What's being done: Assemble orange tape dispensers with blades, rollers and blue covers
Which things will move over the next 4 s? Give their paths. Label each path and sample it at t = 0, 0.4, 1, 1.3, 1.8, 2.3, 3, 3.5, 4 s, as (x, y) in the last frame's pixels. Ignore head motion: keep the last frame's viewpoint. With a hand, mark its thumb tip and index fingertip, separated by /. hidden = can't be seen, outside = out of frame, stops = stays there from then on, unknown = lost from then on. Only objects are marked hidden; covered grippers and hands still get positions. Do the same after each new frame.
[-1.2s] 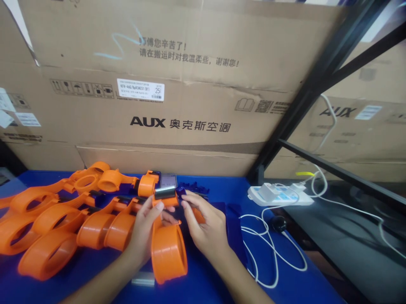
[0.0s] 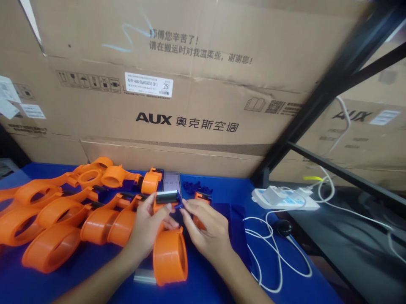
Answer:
orange tape dispenser with roller: (169, 243) (169, 243) (168, 258) (173, 258) (172, 257) (163, 240) (164, 243) (172, 253) (167, 257)
small blue side cap: (179, 205) (179, 204) (185, 218) (182, 227) (176, 221) (156, 197) (158, 199) (164, 205) (160, 220)
blue plastic cover: hidden hidden hidden hidden hidden (225, 226) (220, 226) (231, 208) (187, 214)
left hand: (174, 201)/(169, 201) (174, 201)/(169, 200) (178, 214)/(171, 189) (184, 232)/(181, 189) (186, 228)/(187, 196) (157, 194)/(172, 189) (159, 196)/(174, 190) (166, 205)/(180, 197) (165, 217)/(173, 200)
right hand: (185, 210)/(180, 204) (187, 210)/(179, 203) (188, 209)/(183, 188) (187, 216)/(183, 197) (182, 218)/(193, 213) (203, 197)/(201, 187) (222, 208)/(218, 200) (247, 187)/(245, 183) (198, 218)/(190, 198)

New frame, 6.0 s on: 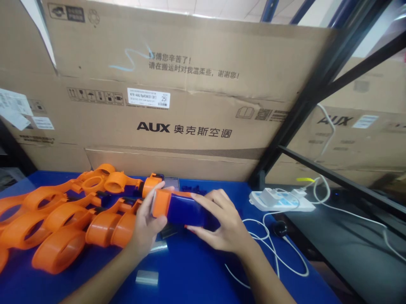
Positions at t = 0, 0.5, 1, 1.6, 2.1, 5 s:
orange tape dispenser with roller: (181, 209) (179, 203) (185, 211) (189, 206) (224, 180) (220, 186)
blue plastic cover: (187, 211) (184, 213) (193, 205) (174, 194) (216, 179) hidden
left hand: (165, 215)/(160, 184) (168, 206)/(159, 193) (155, 206)/(164, 187) (154, 190)/(169, 191) (166, 199)/(176, 202) unknown
right hand: (192, 223)/(192, 195) (190, 219)/(188, 200) (197, 216)/(197, 188) (195, 212)/(205, 177) (227, 176)/(238, 172) (161, 243)/(152, 231)

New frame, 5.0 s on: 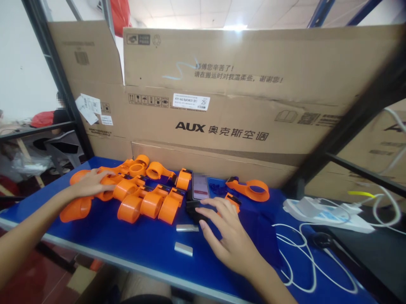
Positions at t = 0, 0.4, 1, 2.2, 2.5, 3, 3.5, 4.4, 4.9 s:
orange tape dispenser body: (107, 184) (106, 184) (183, 171) (202, 190) (206, 196) (206, 203) (208, 217) (207, 226) (206, 224)
silver metal blade: (184, 249) (184, 249) (184, 249) (184, 249) (182, 246) (220, 178) (223, 178) (221, 187) (222, 187)
right hand: (204, 221)/(196, 211) (203, 222)/(195, 213) (202, 180)/(202, 170) (199, 243)/(201, 247) (192, 252)/(192, 252) (226, 181)/(223, 186) (228, 182)/(223, 177) (227, 190)/(225, 186) (227, 191)/(224, 187)

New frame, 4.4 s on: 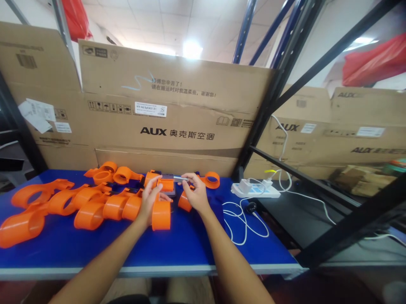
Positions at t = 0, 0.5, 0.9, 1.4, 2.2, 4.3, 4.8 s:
silver metal blade: (180, 178) (180, 178) (180, 178) (179, 179) (174, 180) (168, 178) (168, 179)
right hand: (183, 180)/(182, 177) (183, 180)/(182, 178) (183, 180)/(182, 178) (182, 181)/(181, 178) (180, 182)/(178, 177) (192, 173)/(188, 179) (185, 183)/(187, 180)

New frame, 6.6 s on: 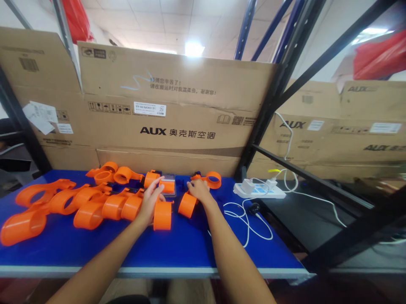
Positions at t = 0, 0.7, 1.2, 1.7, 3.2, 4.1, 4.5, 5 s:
orange tape dispenser body: (163, 208) (163, 208) (164, 208) (164, 207) (157, 201) (153, 206) (155, 204) (164, 208)
silver metal blade: (168, 178) (168, 178) (168, 178) (168, 179) (161, 173) (163, 174) (162, 173) (166, 177)
black roller: hidden hidden hidden hidden hidden hidden (180, 185) (167, 181)
left hand: (163, 184)/(162, 177) (163, 184)/(162, 178) (163, 184)/(162, 178) (163, 185)/(162, 178) (156, 178)/(160, 181) (152, 178)/(160, 188) (154, 178)/(160, 180) (165, 185)/(167, 178)

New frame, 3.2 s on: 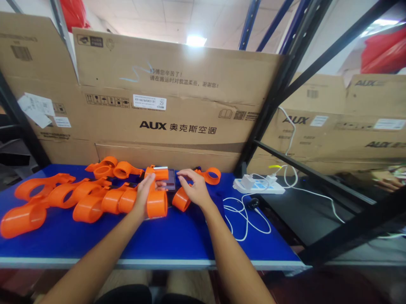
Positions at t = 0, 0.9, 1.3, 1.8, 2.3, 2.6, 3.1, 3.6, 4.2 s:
orange tape dispenser body: (157, 196) (153, 200) (155, 199) (164, 203) (160, 205) (159, 207) (160, 203) (162, 203) (164, 205)
silver metal blade: (161, 168) (163, 169) (162, 168) (166, 172) (165, 172) (167, 174) (163, 171) stops
black roller: hidden hidden (180, 180) (167, 176) (166, 177) (167, 178) (164, 175) stops
small blue side cap: hidden hidden hidden hidden (176, 172) (175, 174) (178, 174) (173, 176) (173, 181)
left hand: (156, 173)/(160, 176) (152, 172)/(160, 183) (154, 172)/(160, 175) (165, 179)/(167, 173) (163, 177)/(163, 180) (163, 177)/(167, 181) (158, 172)/(163, 175) (162, 174)/(163, 176) (167, 181)/(166, 174)
right hand: (180, 178)/(175, 175) (167, 207)/(165, 200) (179, 184)/(184, 182) (172, 179)/(169, 172) (179, 172)/(175, 167) (174, 173)/(169, 173) (180, 175)/(178, 172) (174, 180)/(176, 182) (173, 185)/(172, 185)

